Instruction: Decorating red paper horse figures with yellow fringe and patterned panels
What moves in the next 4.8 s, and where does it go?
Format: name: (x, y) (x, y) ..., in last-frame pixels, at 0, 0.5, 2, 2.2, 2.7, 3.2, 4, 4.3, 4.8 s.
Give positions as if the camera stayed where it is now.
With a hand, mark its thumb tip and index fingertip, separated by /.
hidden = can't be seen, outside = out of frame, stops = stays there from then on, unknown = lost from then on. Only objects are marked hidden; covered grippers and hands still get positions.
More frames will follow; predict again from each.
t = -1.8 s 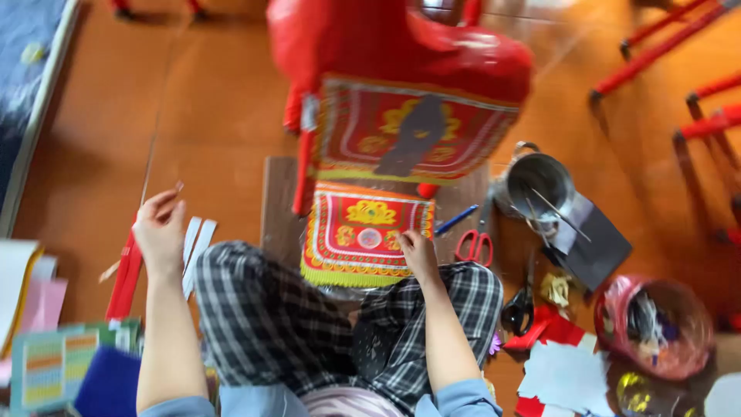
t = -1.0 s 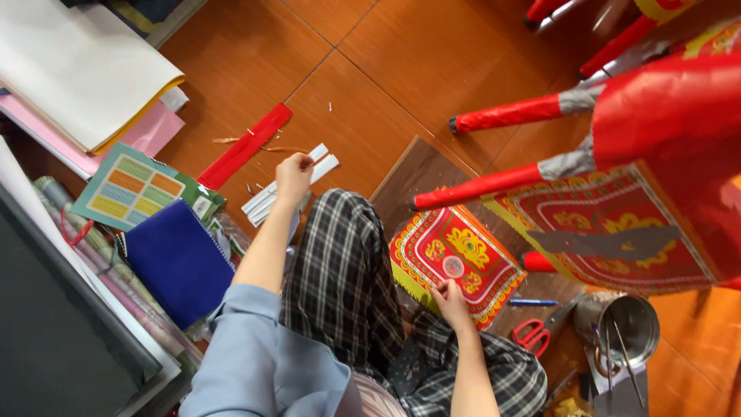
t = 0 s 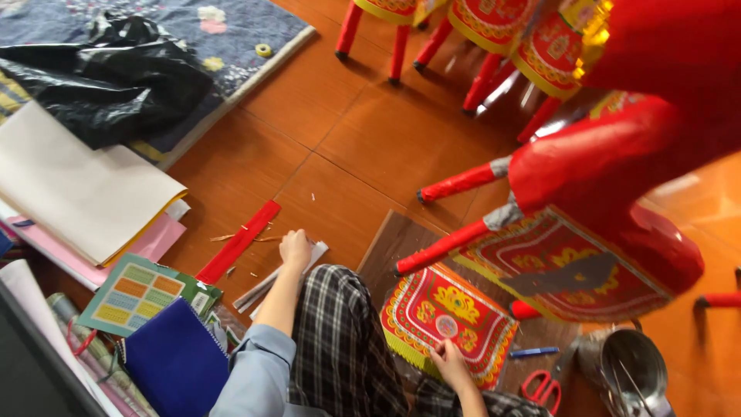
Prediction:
forked white paper strip: hidden hidden hidden hidden (275, 261) (279, 245) (463, 220) (582, 204) (660, 158)
bundle of white paper strips: (266, 284) (267, 275) (263, 274) (261, 263) (259, 267) (282, 311) stops
left hand: (308, 238)/(304, 240) (307, 232)/(304, 233) (309, 242)/(311, 244) (317, 241)/(310, 245) (299, 232)/(303, 233) (275, 222)/(278, 212) (509, 178)/(511, 176) (707, 143)/(695, 146) outside
right hand: (431, 350)/(438, 354) (428, 346)/(434, 352) (429, 351)/(435, 357) (429, 350)/(435, 356) (430, 348)/(436, 355) (436, 352)/(442, 359) (433, 332)/(440, 336) (440, 340)/(448, 347) (440, 348)/(448, 356)

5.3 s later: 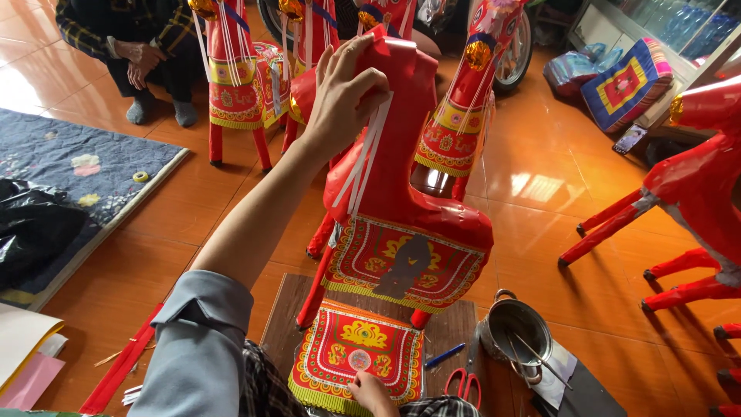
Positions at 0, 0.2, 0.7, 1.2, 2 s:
forked white paper strip: (365, 153) (366, 152) (371, 151) (378, 152) (381, 144)
left hand: (387, 89)/(384, 88) (385, 102)/(382, 87) (380, 98)/(381, 86) (380, 99)/(393, 96) (285, 228)/(287, 228)

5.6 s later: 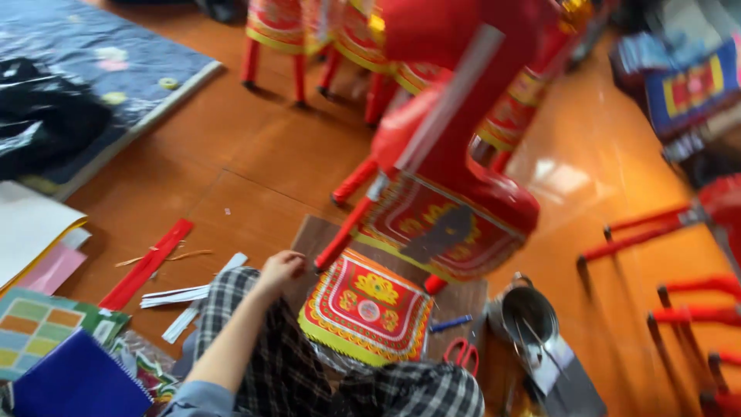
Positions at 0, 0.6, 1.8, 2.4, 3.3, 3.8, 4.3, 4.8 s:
left hand: (305, 262)/(308, 258) (340, 299)/(337, 301) (347, 326)/(342, 309) (339, 324)/(340, 304) (330, 317)/(335, 305) (328, 325)/(344, 318) stops

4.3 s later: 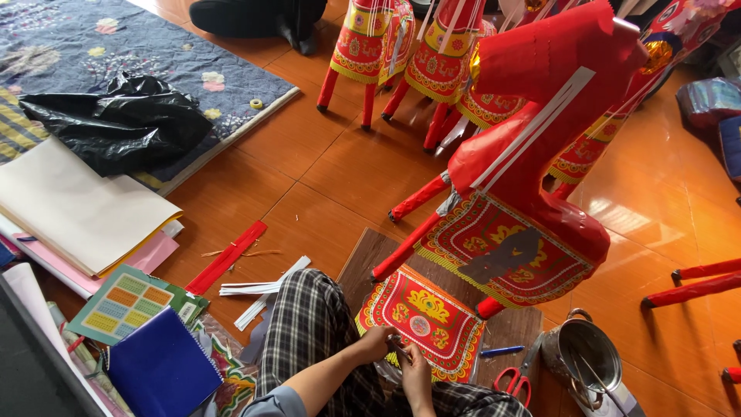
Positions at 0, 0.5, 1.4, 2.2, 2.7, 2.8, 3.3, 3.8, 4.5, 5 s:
stack of small paper cutouts: (396, 343) (400, 349) (408, 351) (405, 349) (410, 352) (408, 351) (412, 346) (411, 352) (407, 348) (406, 347)
left hand: (382, 345)/(400, 337) (380, 346)/(402, 339) (390, 348)/(406, 341) (390, 346)/(403, 340) (392, 351)/(407, 345) (391, 352)/(406, 345) (395, 341)/(403, 333) (404, 329)/(399, 334) (409, 347)/(401, 350) (407, 346)/(403, 346)
right hand: (398, 351)/(401, 359) (400, 352)/(405, 358) (409, 346)/(412, 347) (407, 350)/(410, 350) (412, 350)/(424, 343) (411, 349)/(425, 344) (416, 347)/(424, 341) (415, 350)/(414, 348) (412, 354)/(411, 341) (412, 350)/(411, 340)

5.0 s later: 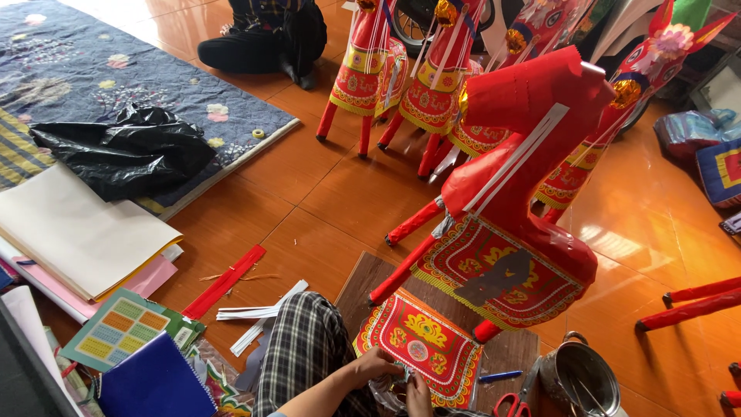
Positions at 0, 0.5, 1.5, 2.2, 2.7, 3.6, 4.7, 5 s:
stack of small paper cutouts: (404, 372) (408, 368) (418, 378) (437, 387) (442, 377) outside outside hidden
single small pale paper cutout: hidden hidden (399, 363) (400, 367) (404, 336) (388, 360) (382, 370) (377, 362)
left hand: (405, 370)/(401, 371) (404, 375)/(390, 373) (387, 368)/(401, 363) (387, 369)/(403, 362) (394, 334)/(410, 335) (387, 362)/(392, 357) (378, 368)/(380, 365) (377, 365)/(380, 349)
right hand: (410, 376)/(408, 365) (408, 380)/(410, 359) (435, 372)/(433, 374) (452, 375)/(451, 374) (455, 365)/(450, 359) outside outside outside

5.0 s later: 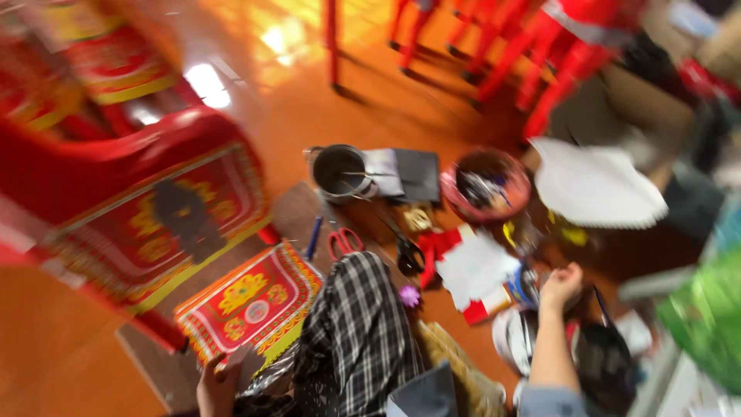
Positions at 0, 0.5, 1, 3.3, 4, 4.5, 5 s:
single small pale paper cutout: (236, 361) (247, 353) (250, 361) (247, 345) (251, 341) (256, 338) (294, 233)
left hand: (238, 364)/(226, 353) (242, 355)/(237, 343) (248, 353)/(249, 347) (240, 355)/(243, 349) (253, 348)/(254, 347) (252, 343)/(253, 343) (252, 340)/(255, 339)
right hand: (556, 270)/(568, 263) (273, 314)/(273, 311) (243, 368)/(235, 358) (341, 257)/(338, 249) (244, 351)/(245, 350) (258, 331)/(256, 333) (300, 230)/(300, 225)

